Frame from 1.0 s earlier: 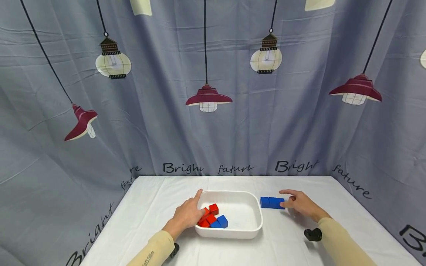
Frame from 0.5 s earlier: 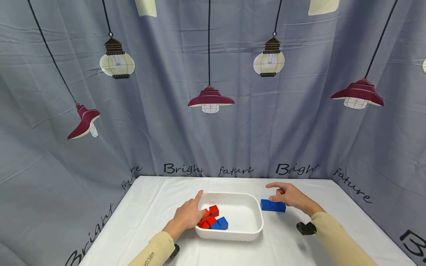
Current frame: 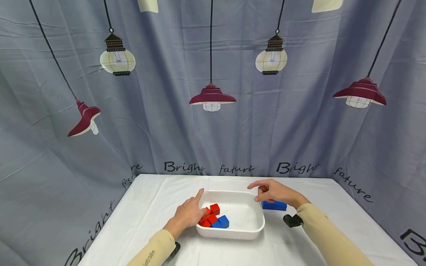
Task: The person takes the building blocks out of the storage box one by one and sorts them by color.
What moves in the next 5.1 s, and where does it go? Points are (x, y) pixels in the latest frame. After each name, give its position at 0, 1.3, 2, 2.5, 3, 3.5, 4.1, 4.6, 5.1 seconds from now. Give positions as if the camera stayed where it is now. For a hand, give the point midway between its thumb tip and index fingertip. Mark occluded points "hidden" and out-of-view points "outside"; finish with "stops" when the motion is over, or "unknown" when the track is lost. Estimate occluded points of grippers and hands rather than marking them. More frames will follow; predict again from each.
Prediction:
blue cube block: (224, 222) (224, 222) (224, 222) (224, 222) (224, 221) (225, 218) (227, 208) (238, 195) (255, 188)
right hand: (257, 194) (229, 207) (231, 214) (230, 220) (231, 220) (232, 216) (234, 206) (246, 194) (262, 186)

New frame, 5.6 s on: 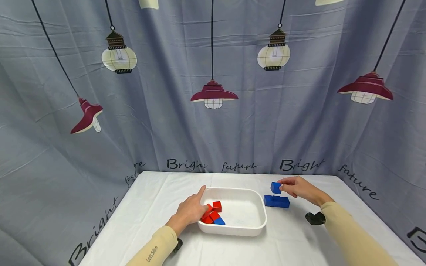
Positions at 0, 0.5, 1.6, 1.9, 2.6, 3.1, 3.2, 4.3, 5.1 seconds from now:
blue cube block: (276, 188) (289, 193) (294, 203) stops
right hand: (283, 185) (296, 191) (302, 201) (301, 202) (297, 196) (277, 188) (271, 188) (241, 203) (232, 216)

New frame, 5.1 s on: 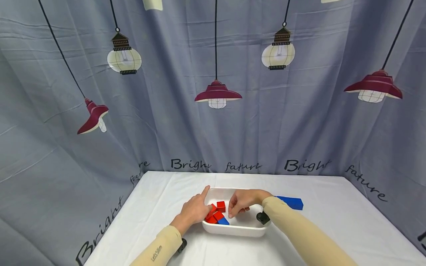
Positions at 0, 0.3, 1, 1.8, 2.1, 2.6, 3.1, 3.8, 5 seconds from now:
blue cube block: (224, 222) (224, 222) (228, 221) (232, 217) (231, 217) (231, 216) (236, 205) (257, 194) (292, 192)
right hand: (235, 216) (234, 219) (234, 219) (236, 216) (238, 217) (238, 216) (243, 205) (263, 194) (298, 192)

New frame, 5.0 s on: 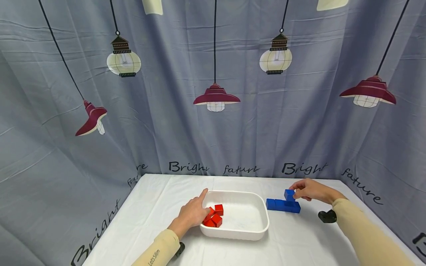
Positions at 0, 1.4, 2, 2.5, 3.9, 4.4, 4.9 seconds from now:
blue cube block: (290, 195) (305, 208) stops
right hand: (295, 195) (313, 207) (309, 208) (308, 204) (255, 192) (239, 196) (232, 202)

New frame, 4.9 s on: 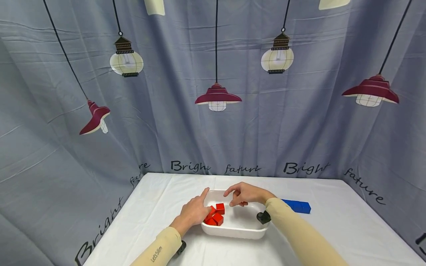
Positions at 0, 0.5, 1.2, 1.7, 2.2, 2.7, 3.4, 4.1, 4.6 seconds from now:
red cube block: (220, 209) (220, 209) (220, 208) (221, 209) (223, 206) (229, 202) (248, 200) (268, 206) (278, 212)
right hand: (233, 201) (229, 206) (227, 209) (228, 209) (230, 206) (236, 202) (254, 200) (276, 205) (284, 212)

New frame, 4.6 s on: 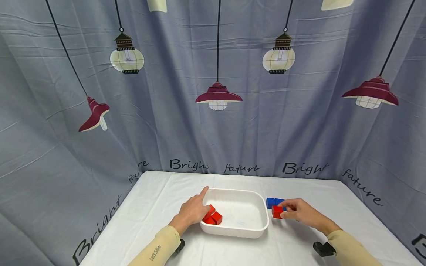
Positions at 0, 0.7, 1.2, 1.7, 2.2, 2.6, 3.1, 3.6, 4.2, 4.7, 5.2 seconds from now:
red cube block: (278, 212) (275, 219) (276, 221) (274, 220) (274, 220) (274, 220) (274, 220) (274, 220) hidden hidden hidden
right hand: (283, 212) (282, 220) (282, 222) (281, 218) (269, 206) (252, 201) (239, 205) (230, 206) (225, 214) stops

